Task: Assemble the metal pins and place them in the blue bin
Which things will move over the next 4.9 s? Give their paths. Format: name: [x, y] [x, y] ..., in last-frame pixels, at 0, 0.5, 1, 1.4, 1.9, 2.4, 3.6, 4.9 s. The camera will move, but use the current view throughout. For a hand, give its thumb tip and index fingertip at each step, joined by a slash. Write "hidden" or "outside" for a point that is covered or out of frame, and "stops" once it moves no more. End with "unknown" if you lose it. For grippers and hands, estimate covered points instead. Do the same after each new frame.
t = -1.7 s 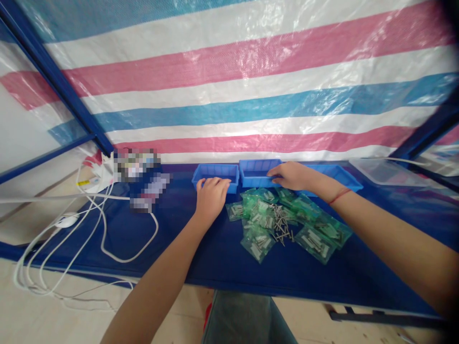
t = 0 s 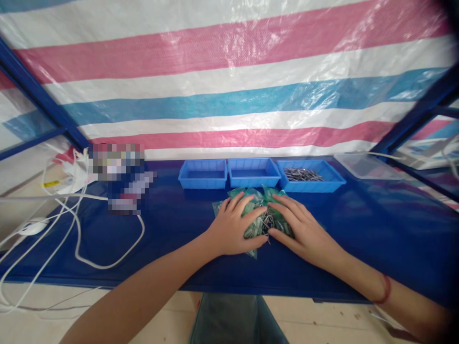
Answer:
wide blue plastic bin: [309, 175] [308, 175] [326, 175] [290, 183] [261, 184] [266, 183] [273, 179] [323, 145]
bunch of loose metal pins: [303, 175] [302, 175] [323, 176] [284, 189] [257, 192] [260, 193] [261, 201] [259, 201]
pile of green packets: [264, 216] [273, 226] stops
left hand: [267, 242]/[266, 210] [260, 227]/[256, 197] [251, 211]/[253, 182] [259, 248]/[251, 193] [255, 230]/[259, 204] [266, 236]/[265, 203] [270, 232]/[270, 200] [270, 230]/[268, 204]
right hand: [272, 231]/[266, 206] [329, 169]/[345, 165] [363, 167]/[363, 171] [319, 159]/[327, 164] [274, 159]/[277, 160] [274, 158]/[275, 160] [272, 155]/[275, 158] [362, 138]/[363, 135]

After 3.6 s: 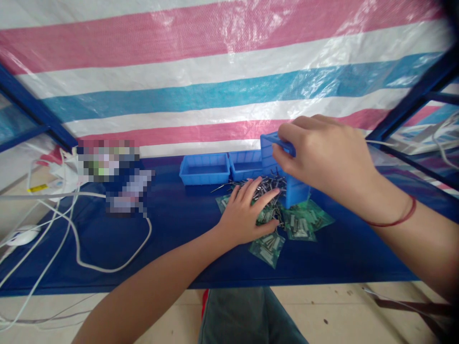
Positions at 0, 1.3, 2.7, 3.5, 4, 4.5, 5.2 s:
wide blue plastic bin: [284, 169] [329, 133] [317, 158] stops
left hand: [279, 224]/[277, 192] [280, 222]/[274, 196] [238, 183]/[237, 168] [237, 186]/[237, 169] [238, 185]/[237, 168] [238, 186]/[237, 168] [236, 175]/[234, 170]
right hand: [282, 145]/[284, 148] [367, 124]/[368, 122] [282, 181]/[286, 181] [290, 180]/[290, 182] [291, 193]/[295, 197] [280, 196]/[278, 198] [278, 172]/[273, 168]

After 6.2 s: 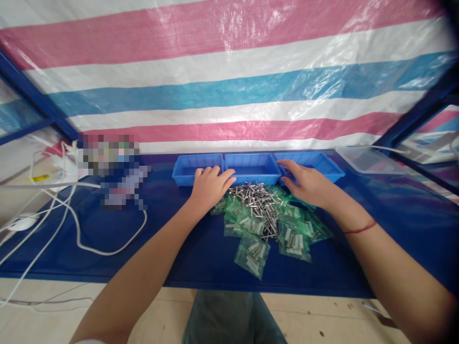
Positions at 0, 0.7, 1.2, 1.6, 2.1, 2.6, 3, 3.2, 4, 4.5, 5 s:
bunch of loose metal pins: [258, 203] [248, 198] [244, 195] [245, 195] [256, 196] [253, 192] [250, 196] [248, 199] [246, 195] stops
pile of green packets: [271, 226] [275, 224] [274, 224] [274, 227] [271, 219] [267, 210] [262, 214] [259, 213] [255, 212] stops
small green packet of pins: hidden hidden hidden hidden hidden hidden hidden hidden [257, 185] [251, 179] [248, 175]
left hand: [234, 180]/[233, 173] [283, 286]/[286, 233] [279, 244]/[278, 220] [272, 226]/[271, 210] [270, 229]/[269, 208] [264, 221]/[270, 200] [256, 212]/[248, 186] [255, 210]/[242, 184] [251, 193]/[250, 186] [240, 180]/[238, 189] [232, 170]/[236, 181]
right hand: [283, 179]/[276, 163] [256, 206]/[247, 192] [256, 198]/[247, 195] [263, 191]/[251, 187] [281, 246]/[267, 205] [276, 223]/[267, 206] [264, 199]/[256, 197] [253, 192]/[244, 187] [263, 186]/[267, 169] [265, 179]/[262, 189] [267, 179]/[262, 174]

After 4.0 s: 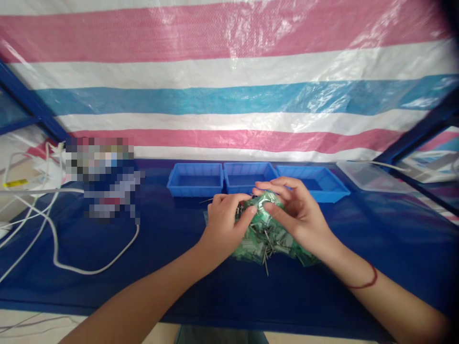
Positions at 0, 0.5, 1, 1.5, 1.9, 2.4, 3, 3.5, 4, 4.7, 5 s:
small green packet of pins: [263, 206] [256, 199] [254, 195] [219, 162] [194, 183] [194, 183] [194, 183] [194, 183] hidden hidden hidden
small green packet of pins: hidden hidden hidden hidden [243, 237] [253, 202] [254, 197] [241, 189] [194, 184] stops
small green packet of pins: hidden hidden hidden hidden hidden hidden hidden hidden [245, 238] [247, 238] [250, 218]
left hand: [254, 211]/[253, 202] [242, 196]/[239, 205] [235, 186]/[238, 197] [205, 168]/[203, 161] [190, 173]/[190, 171] [242, 203]/[246, 206] [238, 190]/[244, 197] [228, 187]/[232, 181] [196, 177]/[193, 164] [229, 195]/[232, 190] [255, 225]/[261, 208]
right hand: [268, 206]/[273, 187] [270, 198]/[266, 208] [273, 198]/[266, 191] [266, 207]/[265, 189] [251, 254]/[240, 235] [264, 207]/[258, 207] [274, 202]/[266, 190] [269, 209]/[267, 192] [252, 250]/[245, 237] [253, 246]/[242, 241] [255, 227]/[248, 215]

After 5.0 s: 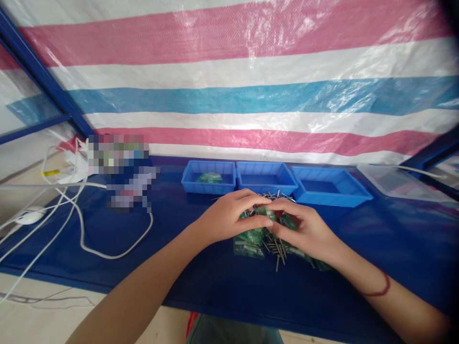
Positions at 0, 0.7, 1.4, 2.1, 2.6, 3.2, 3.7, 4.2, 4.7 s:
pile of green packets: [274, 240] [274, 240] [274, 240] [274, 240] [274, 240] [274, 240] [274, 240] [286, 231] [289, 233]
small green packet of pins: [264, 215] [260, 200] [265, 204] [273, 193] [271, 193] [259, 181] [215, 176] stops
left hand: [269, 221]/[275, 205] [253, 196]/[254, 194] [264, 202]/[266, 201] [262, 201]/[261, 202] [260, 196]/[260, 194] [243, 184]/[244, 173] [208, 170]/[208, 165] [255, 210]/[248, 217] [258, 215]/[249, 223]
right hand: [269, 225]/[262, 212] [273, 213]/[269, 203] [270, 219]/[268, 213] [287, 201]/[286, 210] [287, 199]/[280, 194] [282, 210]/[281, 188] [259, 247]/[253, 232] [251, 254]/[244, 233] [256, 239]/[246, 229]

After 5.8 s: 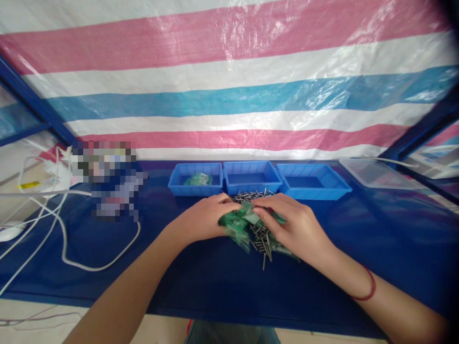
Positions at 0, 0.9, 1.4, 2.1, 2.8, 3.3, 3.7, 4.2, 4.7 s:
small green packet of pins: [245, 214] [250, 205] [248, 197] [248, 193] [227, 175] [203, 180] [199, 180] stops
small green packet of pins: hidden [239, 248] [239, 248] [239, 248] [239, 248] [239, 247] [249, 232] [247, 205] [248, 193]
left hand: [235, 232]/[245, 216] [241, 213]/[245, 200] [236, 198]/[235, 205] [236, 194]/[234, 203] [214, 178]/[215, 173] [210, 182]/[208, 172] [230, 191]/[233, 190] [246, 211]/[245, 203] [237, 195]/[234, 202]
right hand: [260, 212]/[251, 207] [263, 202]/[258, 195] [264, 203]/[262, 206] [265, 196]/[256, 194] [263, 211]/[263, 195] [248, 255]/[241, 240] [250, 233]/[244, 234] [259, 210]/[251, 201] [264, 205]/[260, 195]

